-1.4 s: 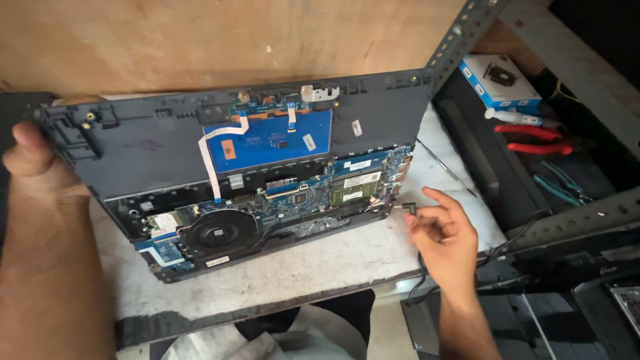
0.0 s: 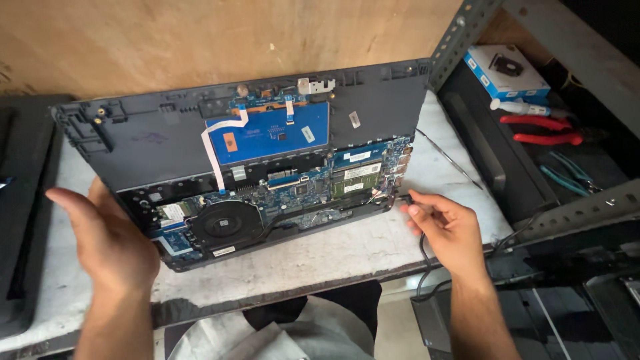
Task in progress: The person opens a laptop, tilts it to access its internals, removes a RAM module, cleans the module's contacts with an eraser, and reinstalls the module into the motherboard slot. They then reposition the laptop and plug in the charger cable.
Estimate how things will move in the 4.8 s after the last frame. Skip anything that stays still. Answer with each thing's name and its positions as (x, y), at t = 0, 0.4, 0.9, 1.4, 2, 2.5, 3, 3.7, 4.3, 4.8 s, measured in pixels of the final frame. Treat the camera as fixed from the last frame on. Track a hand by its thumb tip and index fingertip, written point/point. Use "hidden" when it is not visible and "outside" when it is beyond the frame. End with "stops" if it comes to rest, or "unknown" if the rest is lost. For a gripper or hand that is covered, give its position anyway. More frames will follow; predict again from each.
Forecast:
dark gray laptop with exposed motherboard: (265, 168) (263, 168) (263, 169) (265, 170) (288, 152) (273, 143) (291, 143) (288, 147) (300, 145) (293, 143)
black charger cable: (423, 250) (422, 249) (422, 245) (426, 245) (428, 228) (412, 193) (418, 176) stops
left hand: (42, 189)/(139, 142) (42, 206)/(136, 144) (42, 206)/(135, 141) (48, 203)/(134, 156) (118, 247)/(161, 205) (94, 275)/(153, 210) (179, 295)/(190, 229) (219, 298)/(206, 256) (221, 279)/(202, 269) (224, 273)/(217, 260)
right hand: (413, 212)/(410, 196) (414, 211)/(410, 195) (415, 210)/(408, 196) (422, 205)/(408, 193) (420, 174)/(414, 171) (403, 136)/(396, 135) (395, 112)/(384, 109) (421, 60)/(399, 76) (428, 74)/(411, 93) (422, 73)/(398, 87)

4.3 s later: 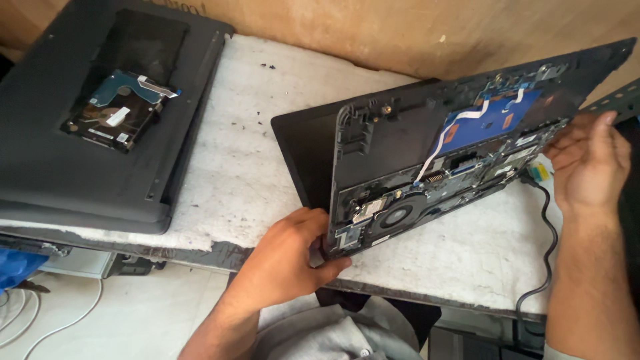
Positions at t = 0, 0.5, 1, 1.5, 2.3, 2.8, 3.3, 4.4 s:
left hand: (343, 264)/(328, 247) (346, 258)/(339, 242) (347, 260)/(335, 246) (349, 259)/(338, 246) (348, 262)/(345, 237) (349, 260)/(343, 235) (349, 262)/(349, 235) (248, 177)/(247, 181)
right hand: (611, 126)/(574, 138) (616, 125)/(569, 129) (620, 122)/(568, 126) (620, 122)/(570, 123) (620, 123)/(564, 119) (630, 123)/(569, 118) (637, 122)/(574, 118) outside/(625, 126)

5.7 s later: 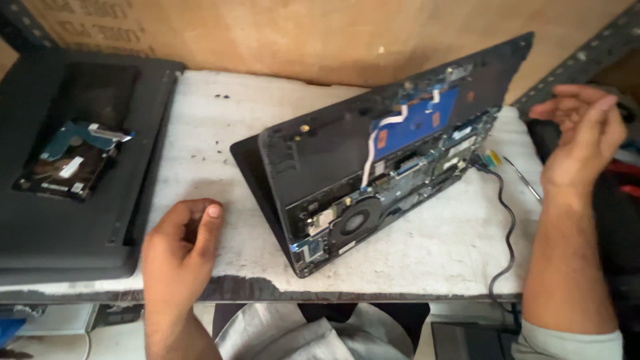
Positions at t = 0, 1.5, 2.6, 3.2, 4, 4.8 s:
right hand: (607, 111)/(561, 109) (629, 106)/(567, 109) (509, 135)/(501, 129) (501, 139)/(492, 132) stops

